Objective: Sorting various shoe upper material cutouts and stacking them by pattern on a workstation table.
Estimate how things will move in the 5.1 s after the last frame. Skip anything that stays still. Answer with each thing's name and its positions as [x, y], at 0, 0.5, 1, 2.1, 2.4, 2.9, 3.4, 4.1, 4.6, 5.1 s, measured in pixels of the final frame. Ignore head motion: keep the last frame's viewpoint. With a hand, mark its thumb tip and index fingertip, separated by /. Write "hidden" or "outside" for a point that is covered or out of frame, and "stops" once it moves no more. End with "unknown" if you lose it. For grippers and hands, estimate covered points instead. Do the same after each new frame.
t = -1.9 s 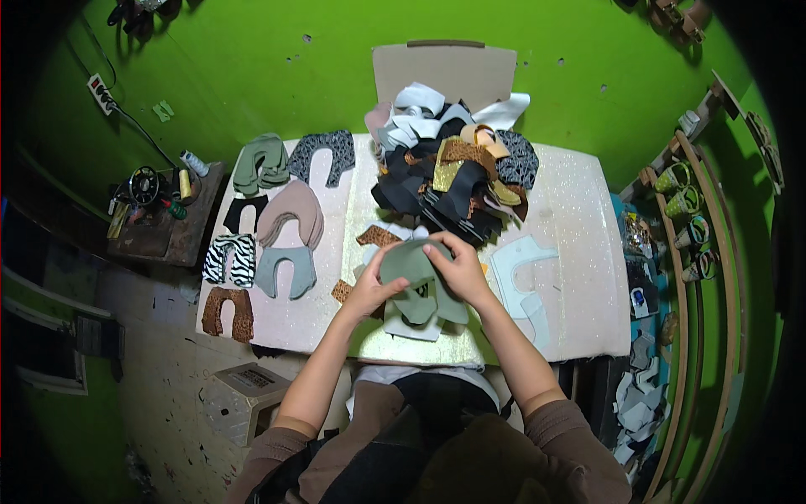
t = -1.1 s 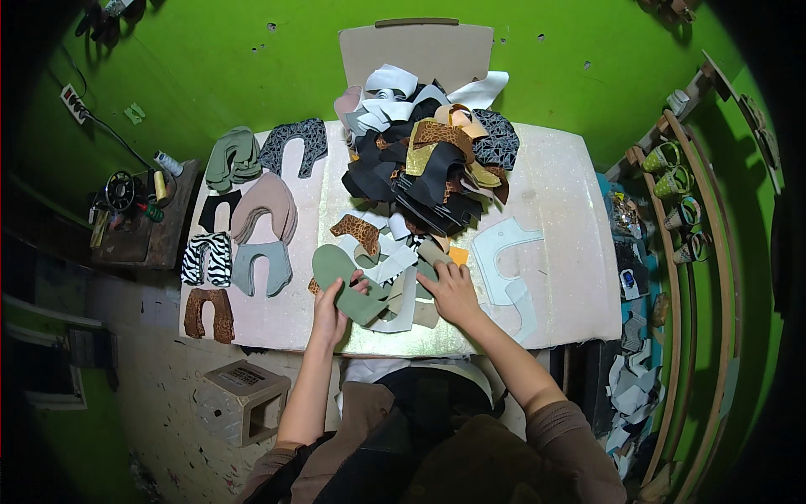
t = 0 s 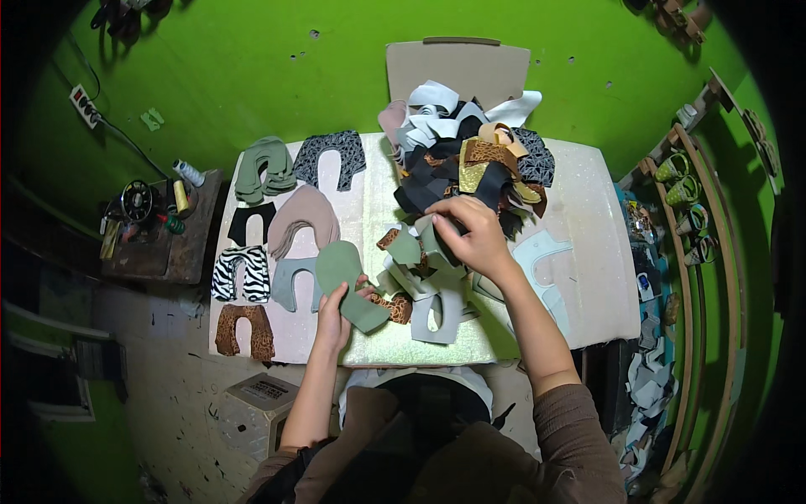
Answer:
green U-shaped cutout bunch: [343, 277] [328, 282] [317, 282] [309, 258] [317, 263] [308, 257] [308, 248] [306, 242] [295, 252] [307, 252]
green U-shaped cutout: [426, 242] [395, 267] [402, 293] [376, 274] [364, 262] [345, 283] [329, 283] [331, 272] [326, 259] [336, 254]
left hand: [342, 284]/[352, 275] [330, 284]/[346, 280] [325, 286]/[340, 281] [331, 274]/[341, 268] [342, 288]/[346, 275] [326, 260]/[330, 261] [307, 234]/[332, 255] [303, 238]/[336, 243] [303, 244]/[332, 250] [318, 252]/[330, 262]
right hand: [440, 223]/[436, 217] [399, 249]/[393, 246] [433, 297]/[438, 287] [386, 258]/[365, 252] [375, 247]/[353, 239] [341, 284]/[350, 259] [341, 272]/[342, 263] [322, 248]/[330, 247] [320, 242]/[333, 242] [348, 263]/[356, 256]

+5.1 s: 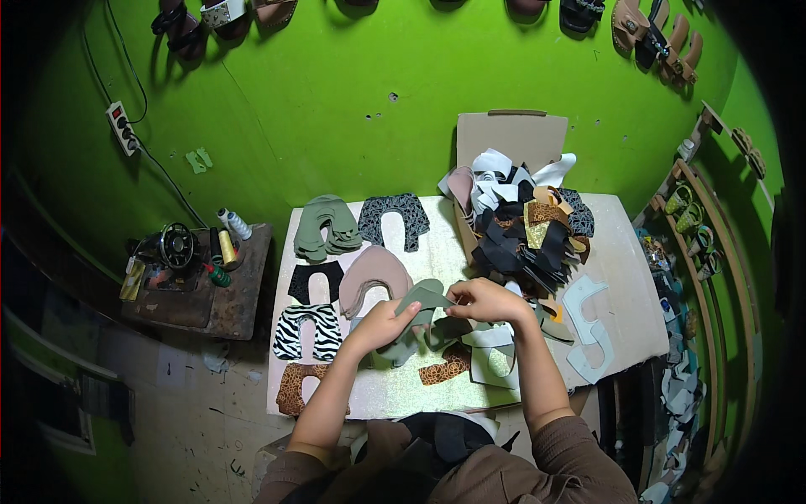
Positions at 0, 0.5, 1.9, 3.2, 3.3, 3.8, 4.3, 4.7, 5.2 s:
green U-shaped cutout bunch: [422, 304] [416, 300] [376, 287] [327, 211] stops
green U-shaped cutout: [435, 306] [441, 302] [383, 287] [332, 216] [330, 217] hidden hidden hidden hidden
left hand: [420, 305]/[424, 314] [395, 293]/[413, 291] [346, 296]/[364, 290] [330, 238]/[327, 220] [329, 240]/[326, 224] [388, 294]/[385, 292] [479, 333]/[474, 330] [488, 353]/[488, 344] [501, 352]/[498, 339]
right hand: [450, 313]/[452, 307] [460, 306]/[460, 306] [414, 292]/[404, 290] [335, 239]/[340, 219] [333, 239]/[338, 219] [397, 303]/[398, 288] [492, 340]/[488, 335] [526, 340]/[520, 337] [544, 341]/[540, 324]

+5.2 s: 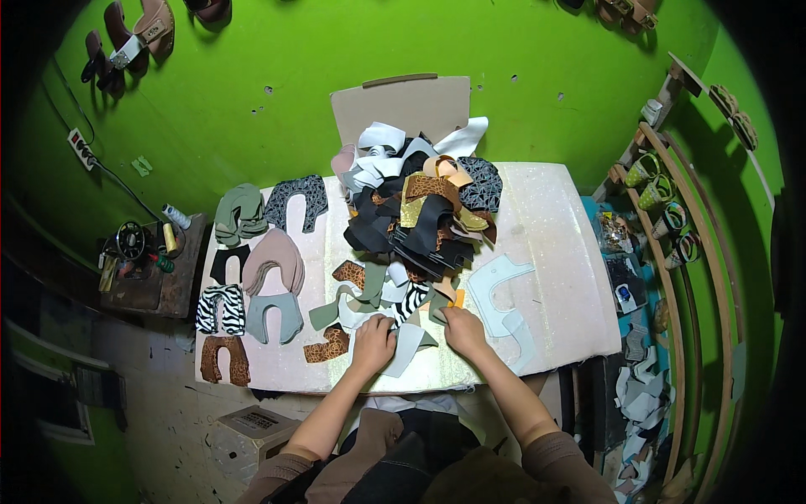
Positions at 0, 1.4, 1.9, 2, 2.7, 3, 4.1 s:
olive green square-topped cutout: [440, 306] [363, 319] [366, 310] [364, 313] [307, 320] [308, 321] [321, 300]
green square-topped cutout: [371, 285] [371, 285] [371, 285] [371, 285] [373, 279] [376, 273] [390, 272]
left hand: [392, 336]/[390, 322] [350, 308]/[366, 304] [364, 315]/[354, 289] [367, 313]/[362, 290] [309, 306]/[313, 298] [306, 307]/[307, 299] [318, 281]/[330, 274]
right hand: [448, 327]/[444, 308] [372, 332]/[364, 311] [380, 304]/[370, 298] [375, 308]/[365, 302] [375, 299]/[374, 289] [369, 298]/[366, 290] [387, 282]/[378, 256]

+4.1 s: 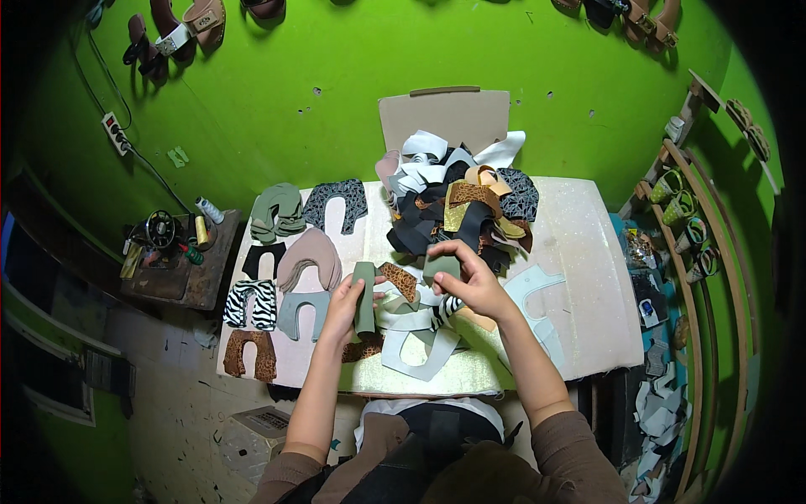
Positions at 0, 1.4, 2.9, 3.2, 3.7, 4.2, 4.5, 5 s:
olive green square-topped cutout: [364, 296] [389, 304] [351, 269] [315, 274] [270, 264] [271, 197] [279, 186] [272, 188]
green square-topped cutout: [441, 268] [396, 306] [355, 270] [317, 275] [270, 263] [270, 196] [278, 186] [271, 187]
left hand: [361, 278]/[373, 272] [379, 287]/[379, 285] [320, 270]/[335, 274] [295, 280]/[315, 282] [257, 282]/[272, 284] [258, 224]/[266, 224] [266, 207]/[272, 208] [273, 215]/[277, 206]
right hand: [437, 278]/[430, 253] [408, 318]/[409, 310] [384, 276]/[378, 278] [341, 290]/[338, 292] [298, 277]/[293, 279] [297, 214]/[297, 216] [300, 202]/[304, 203] [293, 199]/[299, 201]

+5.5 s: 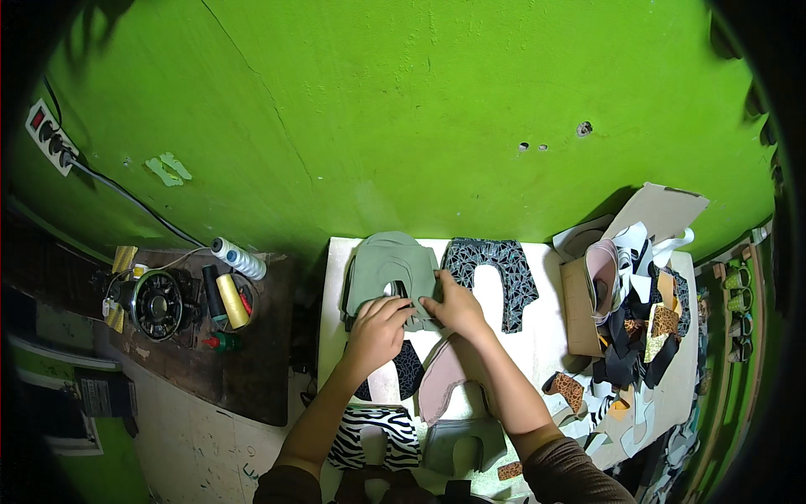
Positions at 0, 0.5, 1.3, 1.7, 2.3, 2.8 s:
left hand: [399, 323]/[410, 308] [389, 292]/[376, 263] [482, 437]/[477, 410] [537, 439]/[542, 419] [543, 438]/[547, 409] [535, 441]/[537, 427]
right hand: [423, 296]/[433, 278] [395, 292]/[406, 256] [493, 424]/[488, 416] [549, 441]/[544, 435] [588, 421]/[581, 417] [565, 413]/[560, 406]

